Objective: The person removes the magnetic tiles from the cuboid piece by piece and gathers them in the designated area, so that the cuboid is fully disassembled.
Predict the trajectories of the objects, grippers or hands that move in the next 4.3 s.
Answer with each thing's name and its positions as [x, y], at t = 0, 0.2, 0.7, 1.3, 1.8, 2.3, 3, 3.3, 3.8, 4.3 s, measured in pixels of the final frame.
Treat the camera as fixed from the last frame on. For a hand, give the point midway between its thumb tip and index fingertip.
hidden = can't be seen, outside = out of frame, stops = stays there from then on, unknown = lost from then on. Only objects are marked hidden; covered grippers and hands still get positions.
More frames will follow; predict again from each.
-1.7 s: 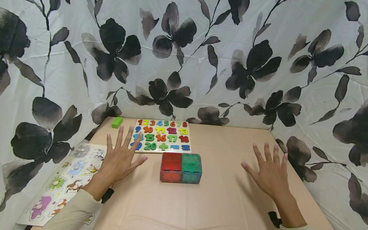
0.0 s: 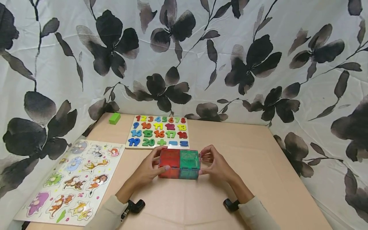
pink square magnetic tile: [200, 162] [204, 162] [207, 165] [206, 143] [205, 138] stops
green square magnetic tile: [189, 159] [189, 159] [189, 159] [189, 159] [189, 159] [189, 159] [189, 159] [189, 158] [194, 154] [215, 142]
right hand: [198, 162] [200, 164] [208, 161] [211, 141] [209, 135] [205, 143] [193, 158] [193, 157] [198, 153] [217, 147]

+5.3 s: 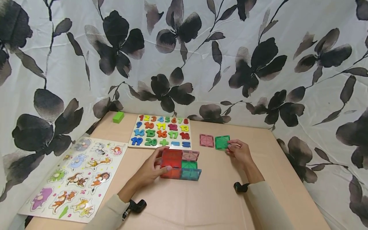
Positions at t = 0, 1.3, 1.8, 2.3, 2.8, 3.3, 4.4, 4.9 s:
blue square magnetic tile: [191, 174] [191, 174] [190, 175] [190, 174] [191, 171] [198, 162] [225, 144] [241, 142]
right hand: [228, 144] [201, 156] [191, 170] [193, 174] [197, 168] [206, 163] [232, 144] [248, 142]

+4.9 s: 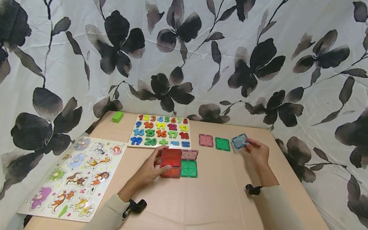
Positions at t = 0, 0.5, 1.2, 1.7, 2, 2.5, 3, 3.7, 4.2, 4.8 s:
right hand: [247, 142] [251, 144] [225, 146] [207, 157] [200, 161] [194, 165] [193, 165] [193, 167] [193, 168] [191, 165]

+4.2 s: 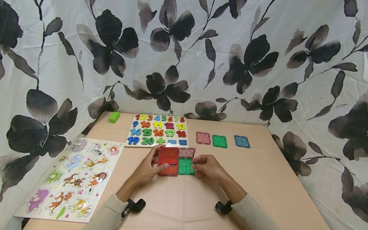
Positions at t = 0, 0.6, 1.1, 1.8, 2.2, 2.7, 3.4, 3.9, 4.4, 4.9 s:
pink square magnetic tile: [187, 153] [187, 153] [187, 154] [186, 157] [194, 153] [207, 154] stops
green square magnetic tile: [186, 167] [186, 167] [186, 167] [186, 167] [186, 167] [186, 167] [186, 167] [186, 169] [198, 163] [217, 157]
right hand: [190, 165] [189, 163] [189, 163] [190, 161] [200, 156] [214, 157] [191, 169] [188, 173] [200, 167] [219, 161]

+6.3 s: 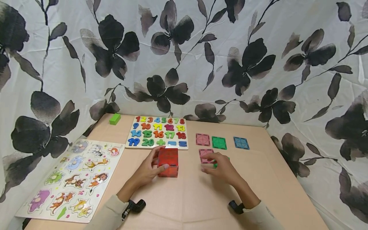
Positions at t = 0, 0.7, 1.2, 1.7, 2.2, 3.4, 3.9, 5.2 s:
green square magnetic tile: [217, 164] [217, 164] [217, 164] [217, 164] [217, 164] [217, 164] [217, 164] [227, 158]
red square magnetic tile: [168, 157] [168, 157] [168, 157] [169, 155] [192, 148] [245, 158] [244, 160] hidden
right hand: [200, 165] [177, 164] [173, 158] [176, 153] [198, 149] [253, 160] [248, 161] [226, 162]

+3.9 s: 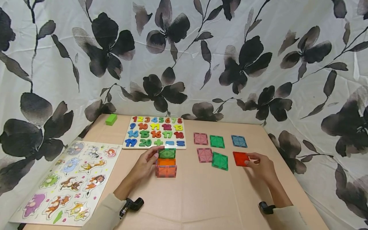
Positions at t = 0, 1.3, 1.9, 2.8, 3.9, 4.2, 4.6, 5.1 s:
pink square magnetic tile: [205, 155] [210, 157] [204, 154] [204, 163] [200, 161] [199, 159] [199, 156] [198, 155]
right hand: [246, 159] [224, 161] [214, 159] [215, 162] [211, 161] [206, 162] [192, 161] [169, 172]

